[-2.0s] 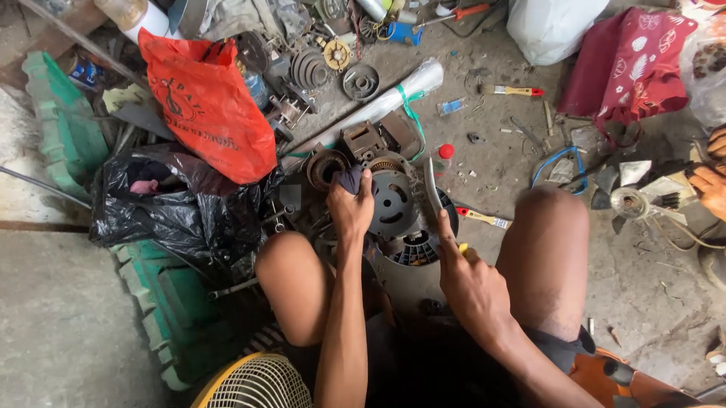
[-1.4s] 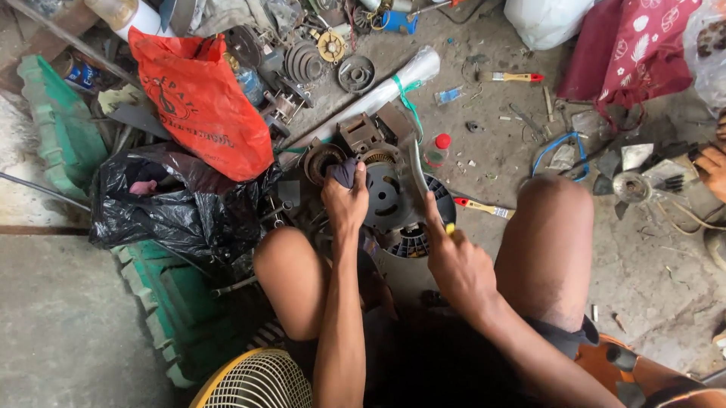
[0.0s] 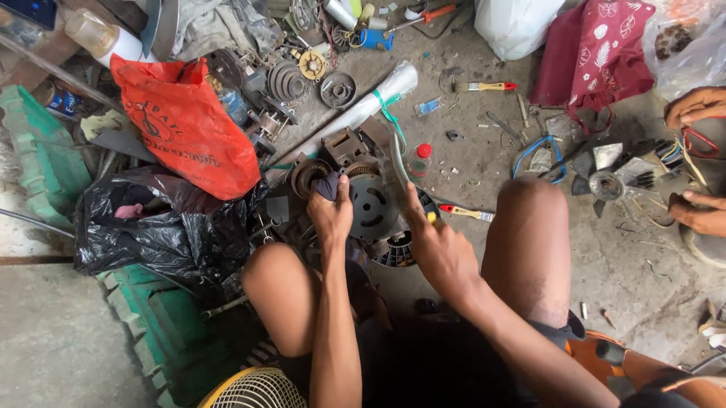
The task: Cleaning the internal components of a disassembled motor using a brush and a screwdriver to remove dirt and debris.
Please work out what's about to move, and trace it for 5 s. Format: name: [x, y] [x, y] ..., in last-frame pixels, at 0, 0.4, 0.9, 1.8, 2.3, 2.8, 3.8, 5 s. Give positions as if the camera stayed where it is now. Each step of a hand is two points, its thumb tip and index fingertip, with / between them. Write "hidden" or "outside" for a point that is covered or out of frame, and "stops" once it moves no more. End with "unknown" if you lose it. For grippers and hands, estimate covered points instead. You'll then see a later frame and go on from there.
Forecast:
wire brush with yellow handle: [404, 177] [387, 157] [397, 165] [412, 203] [411, 211] [413, 206] [415, 202] [409, 193]
right hand: [414, 225]/[412, 188] [392, 199]/[390, 163] [402, 208]/[401, 173] [418, 247]/[418, 209] [424, 257]/[423, 220] [417, 251]/[417, 212] [417, 248]/[418, 212] [415, 238]/[415, 201]

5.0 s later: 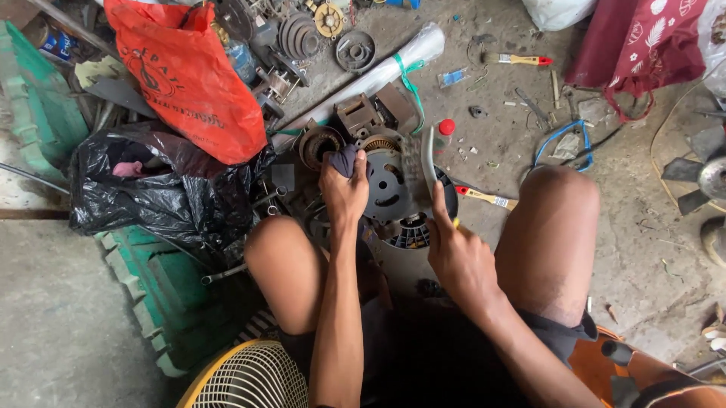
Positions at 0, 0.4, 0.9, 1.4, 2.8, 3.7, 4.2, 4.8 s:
wire brush with yellow handle: [430, 176] [441, 184] [439, 182] [438, 190] [450, 168] [439, 145] [433, 144] [438, 177]
left hand: [362, 151]/[356, 162] [363, 151]/[355, 162] [362, 151]/[352, 161] [361, 154]/[352, 163] [362, 148]/[368, 163] stops
right hand: [432, 225]/[435, 185] [442, 236]/[445, 194] [441, 237]/[444, 193] [442, 243]/[444, 198] [452, 221]/[457, 180] [438, 198]/[445, 157] [433, 199]/[439, 156] [441, 230]/[445, 189]

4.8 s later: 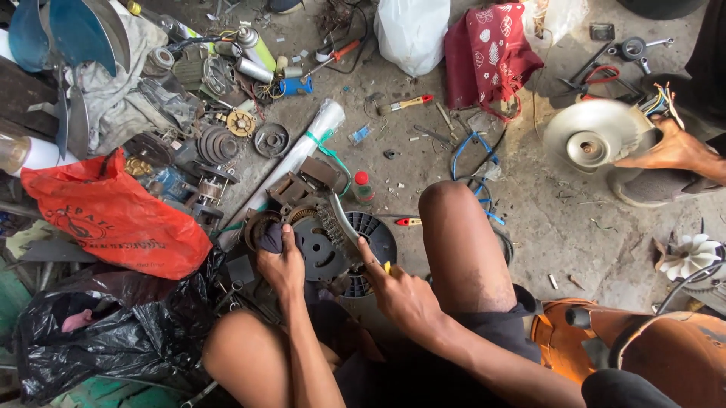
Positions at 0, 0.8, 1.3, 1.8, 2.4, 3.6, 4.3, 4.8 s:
wire brush with yellow handle: [351, 232] [344, 213] [361, 225] [343, 225] [347, 229] [322, 220] [308, 213] [309, 209]
dark purple rag: [270, 237] [266, 240] [266, 240] [266, 242] [263, 244] [259, 247] stops
round slotted metal motor cover: [315, 248] [313, 249] [312, 250] [313, 252] [310, 252] [305, 256] stops
left hand: [281, 230]/[294, 245] [281, 234]/[288, 244] [282, 235]/[289, 244] [282, 235]/[289, 244] [279, 236]/[286, 245] [278, 237]/[280, 249] stops
right hand: [372, 277]/[361, 240] [360, 254]/[352, 217] [376, 270]/[369, 231] [363, 270]/[352, 232] [364, 275]/[356, 236] [350, 264]/[332, 228] [335, 256]/[320, 219] [335, 254]/[318, 216]

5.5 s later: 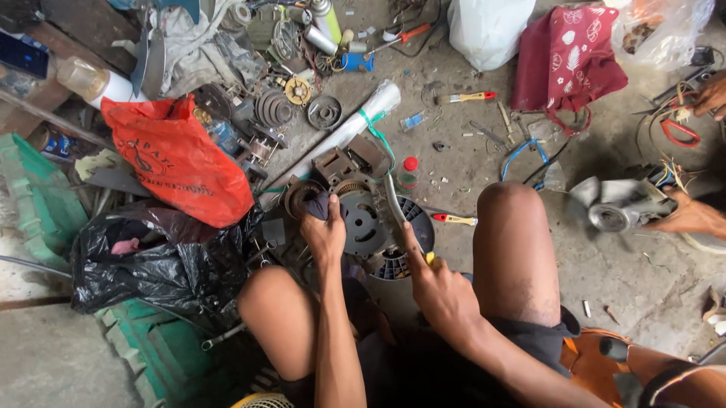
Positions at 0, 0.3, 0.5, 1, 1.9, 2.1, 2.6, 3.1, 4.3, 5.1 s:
wire brush with yellow handle: [398, 215] [371, 171] [400, 208] [393, 199] [367, 172] [415, 172] [437, 163] [434, 165] stops
dark purple rag: [316, 205] [317, 201] [316, 202] [317, 207] [312, 207] [313, 208] [360, 188] [380, 220] [377, 222] [344, 189]
left hand: [333, 198]/[335, 219] [336, 196]/[334, 206] [334, 198]/[333, 208] [335, 202]/[336, 211] [329, 203]/[327, 209] [327, 199]/[308, 198] [396, 205]/[375, 184] [405, 233]/[390, 225] [399, 221]/[387, 236] [383, 208]/[360, 182]
right hand: [423, 270]/[411, 226] [384, 216]/[376, 177] [417, 260]/[409, 218] [405, 244]/[400, 206] [377, 210]/[372, 176] [427, 199]/[420, 176] [450, 193]/[442, 169] [442, 188]/[437, 165] [435, 193]/[429, 168] [439, 197]/[450, 167]

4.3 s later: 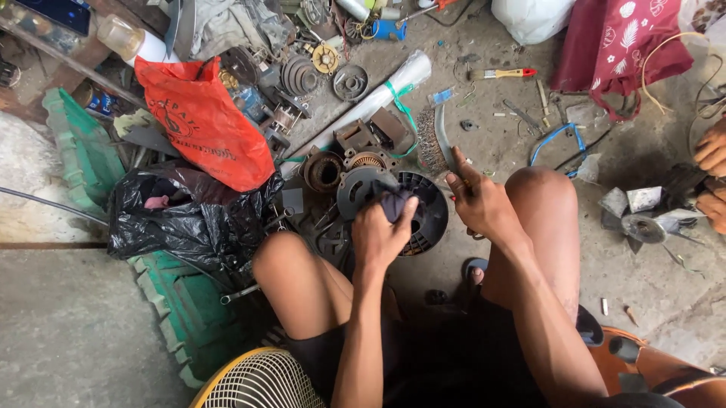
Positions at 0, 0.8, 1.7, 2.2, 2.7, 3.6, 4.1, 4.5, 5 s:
dark purple rag: [391, 202] [362, 166] [369, 173] [338, 173] [324, 185] [306, 178] [344, 211] [337, 194] [393, 199]
round slotted metal motor cover: [365, 194] hidden hidden [372, 199] [370, 191] [373, 194] [375, 195] [365, 176] [371, 186]
left hand: [414, 202]/[401, 216] [400, 188]/[380, 161] [403, 187]/[346, 153] [352, 156]/[335, 159] [329, 168]/[326, 178] [327, 175]/[293, 166] [353, 194]/[338, 192] [358, 196]/[343, 172] [399, 222]/[397, 198]
right hand: [453, 177]/[451, 151] [457, 182]/[473, 152] [453, 184]/[463, 158] [455, 185]/[462, 161] [454, 180]/[461, 156] [441, 188]/[450, 163] stops

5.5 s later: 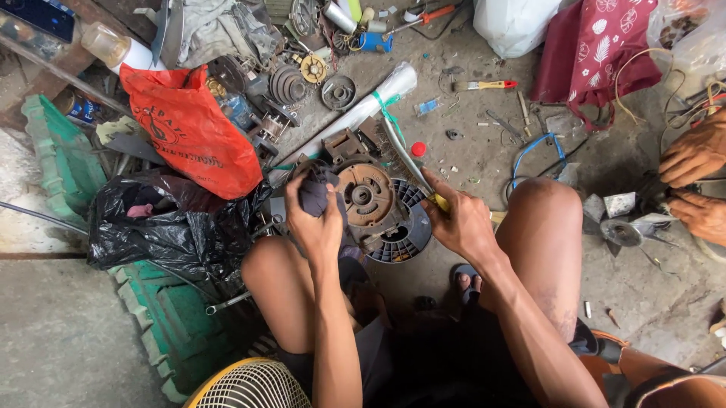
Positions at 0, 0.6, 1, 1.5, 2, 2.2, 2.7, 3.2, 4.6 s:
wire brush with yellow handle: [408, 162] [377, 211] [402, 266] [393, 249] [382, 234] [383, 203] [386, 193] [382, 191] [417, 249]
dark purple rag: [316, 189] [327, 179] [333, 174] [330, 176] [329, 178] stops
left hand: [331, 191]/[309, 175] [349, 181]/[330, 176] [350, 174]/[331, 167] [349, 175]/[334, 173] [348, 176]/[330, 169] [348, 177]/[331, 171] [346, 180]/[330, 174] stops
right hand: [423, 208]/[422, 173] [392, 258]/[391, 217] [412, 310]/[419, 271] [398, 287]/[414, 263] [389, 273]/[399, 246] [389, 243]/[399, 210] [393, 235]/[401, 208] [391, 229]/[398, 203] [428, 286]/[447, 270]

